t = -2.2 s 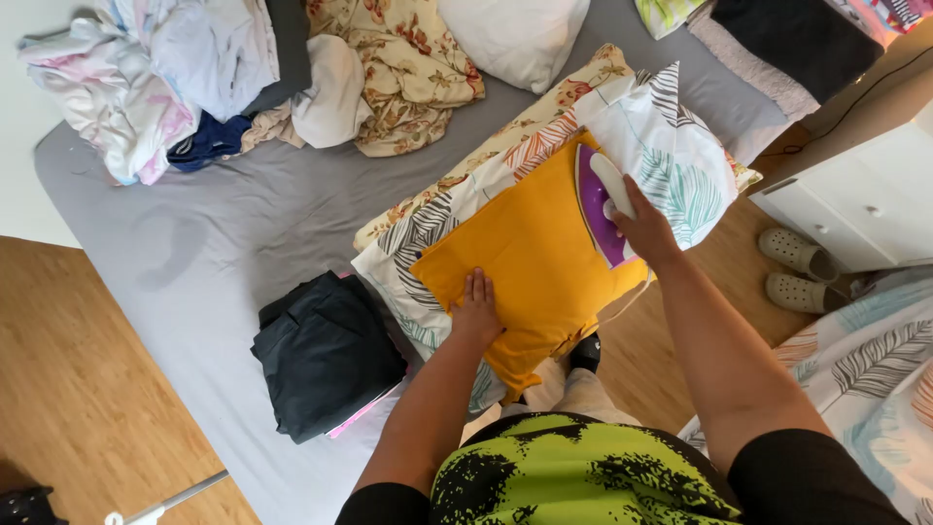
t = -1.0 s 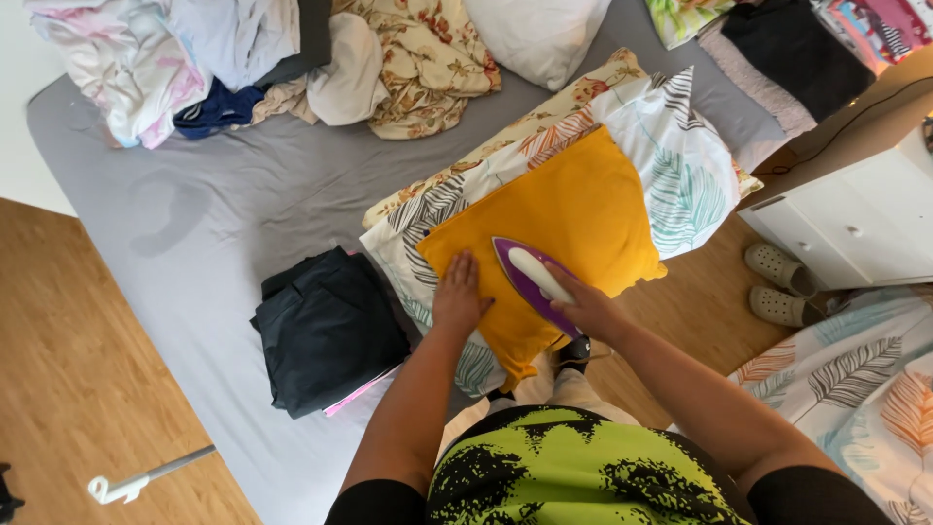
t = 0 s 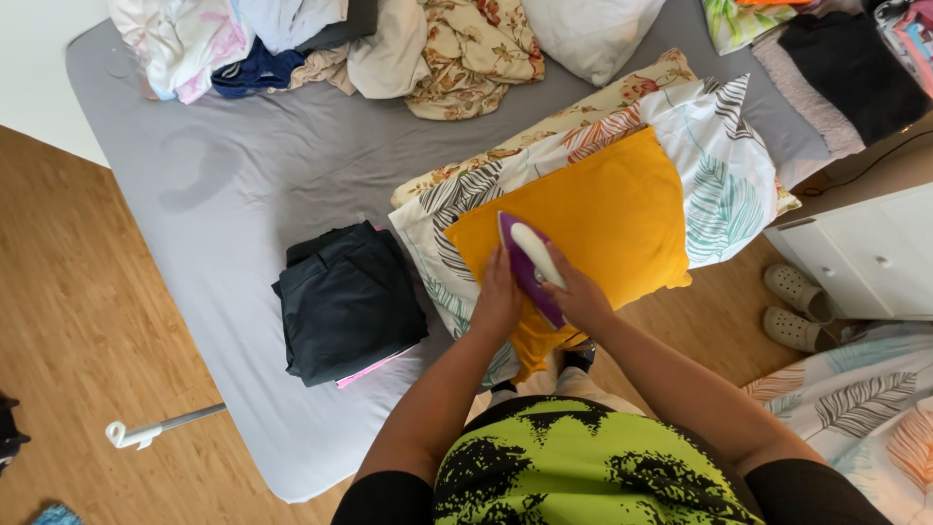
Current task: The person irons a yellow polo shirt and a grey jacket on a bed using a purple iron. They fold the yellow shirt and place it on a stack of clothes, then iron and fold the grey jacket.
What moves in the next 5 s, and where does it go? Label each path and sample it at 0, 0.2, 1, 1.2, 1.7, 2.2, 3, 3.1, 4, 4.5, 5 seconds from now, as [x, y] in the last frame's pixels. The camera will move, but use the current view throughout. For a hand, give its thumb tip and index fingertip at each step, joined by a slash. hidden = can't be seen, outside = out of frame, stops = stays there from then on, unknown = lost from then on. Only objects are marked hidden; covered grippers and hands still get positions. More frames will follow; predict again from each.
purple and white iron: [531, 265] [540, 264] [638, 212] [646, 196] [657, 196] [560, 248] [550, 262] [546, 263] [539, 258] [538, 249] [531, 256]
left hand: [512, 287]/[505, 248] [509, 309]/[500, 272] [582, 264]/[591, 231] [580, 267]/[581, 228] [576, 267]/[581, 228] [536, 279]/[516, 228] [518, 289]/[494, 235] [518, 289]/[495, 237] [509, 278]/[493, 237] [507, 268]/[486, 215] [507, 274]/[487, 220]
right hand: [545, 287]/[547, 243] [550, 286]/[556, 244] [643, 235]/[658, 195] [652, 218]/[667, 179] [662, 216]/[677, 175] [566, 266]/[574, 244] [553, 273]/[562, 262] [548, 272]/[559, 265] [540, 264]/[554, 253] [538, 271]/[557, 260] [532, 272]/[551, 262]

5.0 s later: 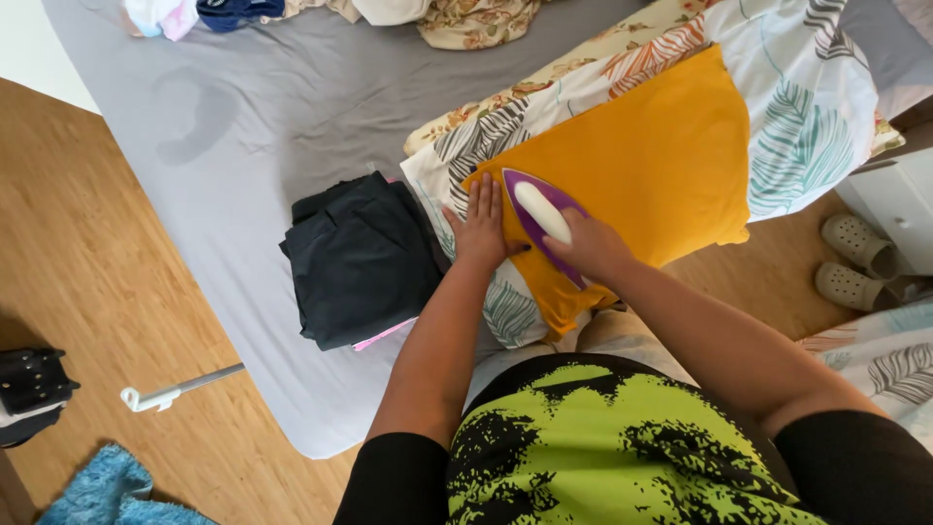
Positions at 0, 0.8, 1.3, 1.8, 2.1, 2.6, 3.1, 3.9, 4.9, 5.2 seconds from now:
purple and white iron: [544, 222] [554, 229] [551, 222] [583, 203] [623, 177] [719, 134] [879, 136] [874, 37] [882, 43] [882, 43]
yellow polo shirt: [620, 175] [620, 175] [620, 175] [620, 175] [620, 175] [620, 175] [620, 175] [620, 175] [684, 157] [762, 240]
left hand: [520, 242]/[497, 184] [521, 238]/[491, 177] [523, 237]/[483, 183] [546, 208]/[535, 163] [587, 211]/[573, 160] [651, 189]/[640, 138] [837, 147]/[798, 109] [863, 50]/[852, 12] [673, 88]/[663, 57] [776, 195]/[789, 176]
right hand: [545, 239]/[565, 228] [560, 241]/[571, 228] [555, 234]/[565, 219] [585, 214]/[601, 209] [622, 190]/[637, 190] [711, 145]/[728, 147] [851, 188]/[864, 159] [848, 92]/[870, 68] [846, 137]/[881, 100] [769, 203]/[793, 169]

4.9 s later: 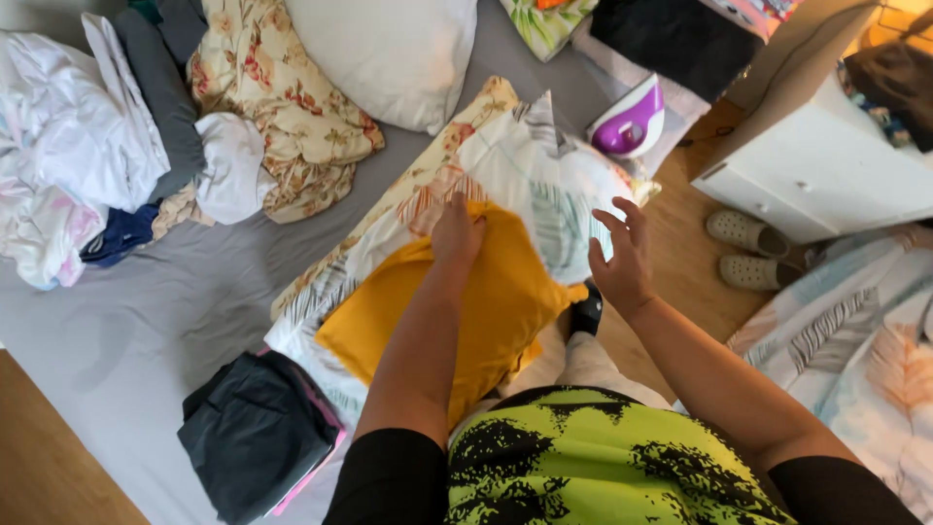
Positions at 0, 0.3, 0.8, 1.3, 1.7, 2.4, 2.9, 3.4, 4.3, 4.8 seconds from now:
yellow polo shirt: [459, 309] [475, 401] [543, 517] outside outside [402, 356] [398, 333] [451, 309] [405, 333] [400, 324]
left hand: [481, 222]/[461, 203] [557, 307]/[558, 291] [488, 408]/[474, 385] [350, 387]/[330, 367] outside/[241, 516] [482, 407]/[475, 380] [498, 405]/[492, 384] [534, 396]/[532, 371] [485, 347]/[475, 324] [470, 331]/[462, 319]
right hand: [593, 241]/[595, 212] [564, 310]/[564, 279] [625, 354]/[623, 343] [643, 276]/[631, 266] [606, 291]/[614, 294] [529, 301]/[522, 288] [538, 256]/[545, 241] [603, 316]/[606, 310] [506, 260]/[494, 272] [535, 294]/[544, 279]

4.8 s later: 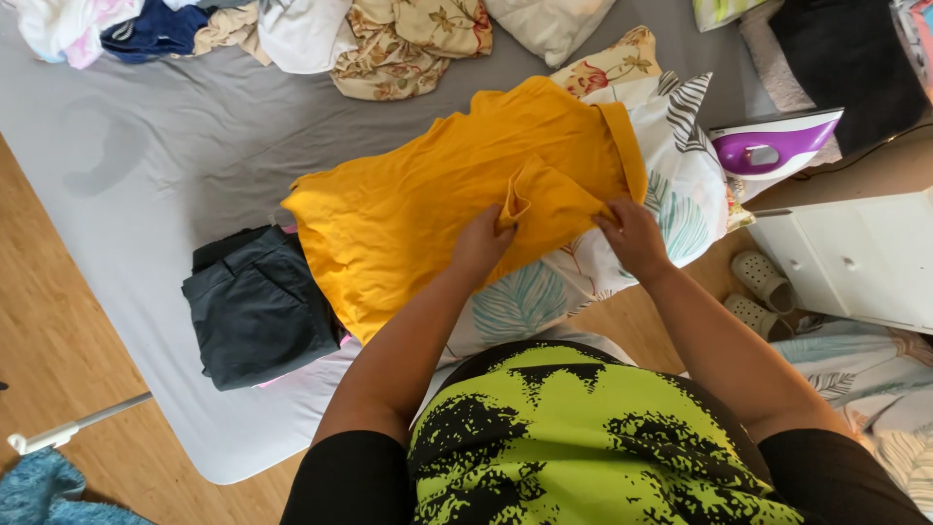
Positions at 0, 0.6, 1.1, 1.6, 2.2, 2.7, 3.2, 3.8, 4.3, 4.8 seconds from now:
yellow polo shirt: [464, 197] [471, 194] [496, 197] [499, 199] [520, 193] [520, 189] [511, 185] [526, 169] stops
left hand: [514, 234]/[506, 218] [499, 262]/[484, 242] [440, 296]/[430, 285] [410, 326]/[406, 315] [385, 270]/[360, 253] [369, 288]/[332, 258] [436, 286]/[415, 250] [583, 160]/[570, 157] [601, 244]/[610, 214] [618, 225]/[655, 187]
right hand: [593, 222]/[606, 210] [510, 224]/[496, 212] [469, 292]/[454, 274] [447, 285]/[450, 281] [485, 234]/[496, 228] [490, 243]/[507, 228] [484, 270]/[475, 238] [670, 154]/[678, 143] [653, 216]/[667, 161] [716, 179]/[681, 171]

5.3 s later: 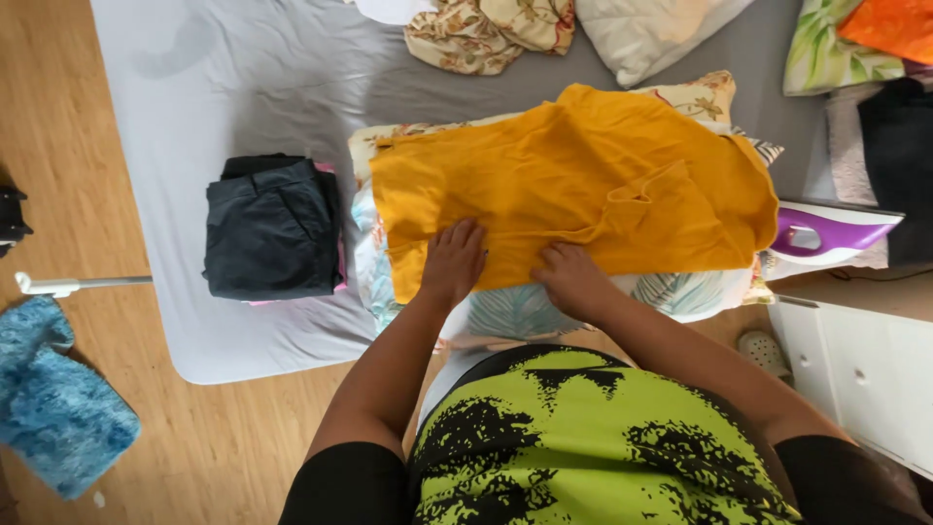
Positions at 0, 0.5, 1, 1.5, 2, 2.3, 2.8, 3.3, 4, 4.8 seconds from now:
yellow polo shirt: [569, 194] [542, 237] [528, 202] [544, 202] [568, 195] [577, 191] [574, 206] [570, 216] [570, 216] [539, 195]
left hand: [484, 254]/[482, 229] [509, 195]/[501, 168] [514, 141]/[504, 135] [528, 210]/[530, 193] [495, 204]/[494, 199] [440, 216]/[434, 213] [409, 218]/[386, 200] [391, 215]/[393, 204] [408, 221]/[390, 208] [588, 196]/[597, 177]
right hand: [545, 280]/[534, 272] [601, 185]/[598, 172] [590, 88]/[595, 81] [683, 180]/[674, 139] [531, 210]/[531, 207] [538, 226]/[548, 223] [497, 186]/[504, 179] [475, 201]/[475, 189] [475, 201]/[478, 181] [673, 131]/[682, 140]

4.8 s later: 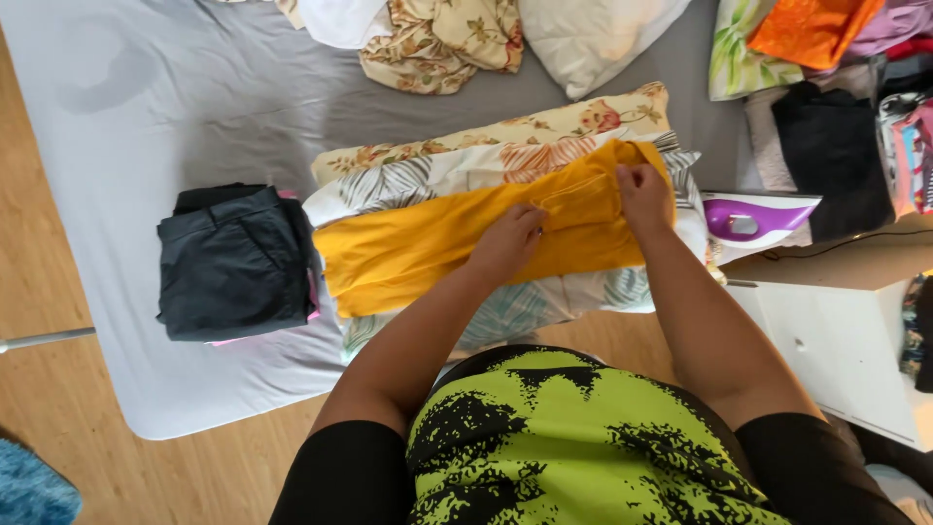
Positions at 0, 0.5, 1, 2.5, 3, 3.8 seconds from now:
yellow polo shirt: [493, 233] [496, 225] [493, 231] [521, 246] [566, 227] [587, 192]
left hand: [539, 236]/[547, 217] [500, 212]/[500, 190] [515, 224]/[497, 207] [447, 322]/[440, 280] [500, 254]/[488, 227] [561, 208]/[548, 180]
right hand: [618, 168]/[627, 174] [622, 159]/[625, 157] [602, 209]/[615, 156] [422, 279]/[453, 232] [629, 221]/[646, 188] [624, 193]/[623, 180]

